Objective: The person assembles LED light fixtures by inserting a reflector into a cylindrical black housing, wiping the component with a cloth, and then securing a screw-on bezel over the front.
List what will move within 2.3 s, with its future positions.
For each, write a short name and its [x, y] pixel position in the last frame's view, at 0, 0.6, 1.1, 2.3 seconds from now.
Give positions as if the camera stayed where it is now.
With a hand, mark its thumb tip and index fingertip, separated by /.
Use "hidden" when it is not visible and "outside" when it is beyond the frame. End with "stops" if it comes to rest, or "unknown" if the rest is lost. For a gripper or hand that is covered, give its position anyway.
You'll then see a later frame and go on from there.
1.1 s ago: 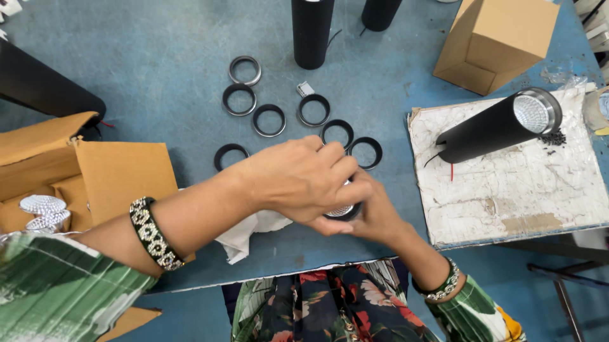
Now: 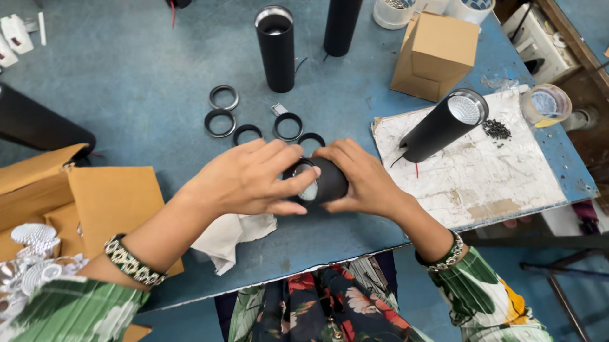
black cylindrical housing with reflector: [321, 181] [324, 164] [320, 166] [361, 81]
black bezel ring: [303, 181] [311, 161] [304, 166] [282, 219]
left hand: [302, 212]/[314, 170] [297, 202]/[323, 158] [297, 188]/[317, 155] [289, 238]/[278, 213]
right hand: [326, 205]/[318, 154] [327, 184]/[331, 140] [328, 182]/[328, 141] [340, 90]/[375, 62]

